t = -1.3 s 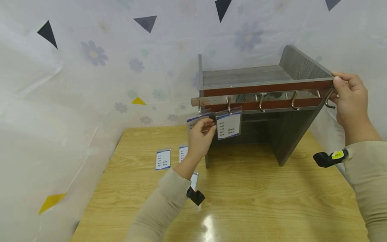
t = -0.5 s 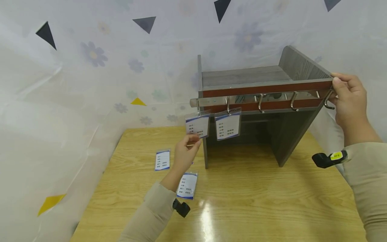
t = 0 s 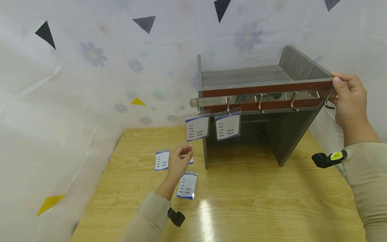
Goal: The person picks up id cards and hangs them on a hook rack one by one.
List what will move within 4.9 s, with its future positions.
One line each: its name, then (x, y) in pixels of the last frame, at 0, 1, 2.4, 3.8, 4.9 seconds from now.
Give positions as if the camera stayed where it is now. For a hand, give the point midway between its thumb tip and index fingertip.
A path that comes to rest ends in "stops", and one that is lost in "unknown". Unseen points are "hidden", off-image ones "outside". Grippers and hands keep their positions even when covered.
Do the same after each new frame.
left hand: (194, 150) (185, 165) (186, 173) (187, 178) (186, 169)

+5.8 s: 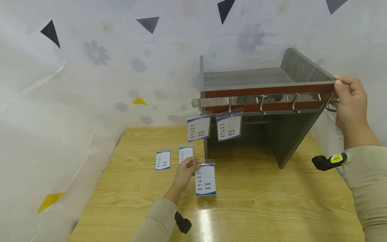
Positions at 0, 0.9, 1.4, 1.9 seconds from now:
white and blue ID card in clear holder: (205, 179) (224, 167) (237, 155) hidden
left hand: (202, 162) (221, 149) (234, 137) unknown

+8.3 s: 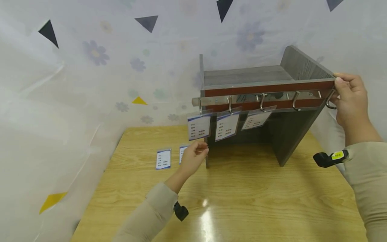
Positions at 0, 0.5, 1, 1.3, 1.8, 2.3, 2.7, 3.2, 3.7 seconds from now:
left hand: (210, 148) (187, 154) (175, 159) (170, 161) (162, 164) stops

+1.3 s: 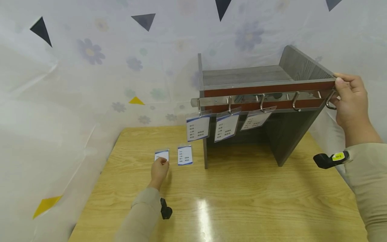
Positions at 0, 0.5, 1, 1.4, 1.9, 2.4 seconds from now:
left hand: (169, 162) (160, 165) stops

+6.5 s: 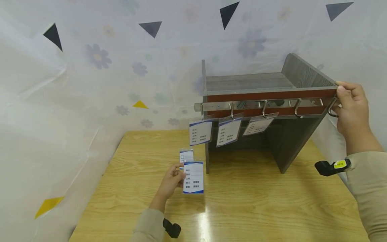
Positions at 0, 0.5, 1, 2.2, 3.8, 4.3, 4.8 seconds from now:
white and blue ID card in clear holder: hidden (202, 177) (217, 177) (258, 154) (287, 148) (297, 141) (300, 139)

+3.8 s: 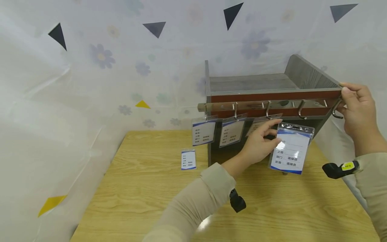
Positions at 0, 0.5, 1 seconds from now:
white and blue ID card in clear holder: (291, 149) (301, 142) (304, 140)
left hand: (284, 130) (295, 122) (298, 118)

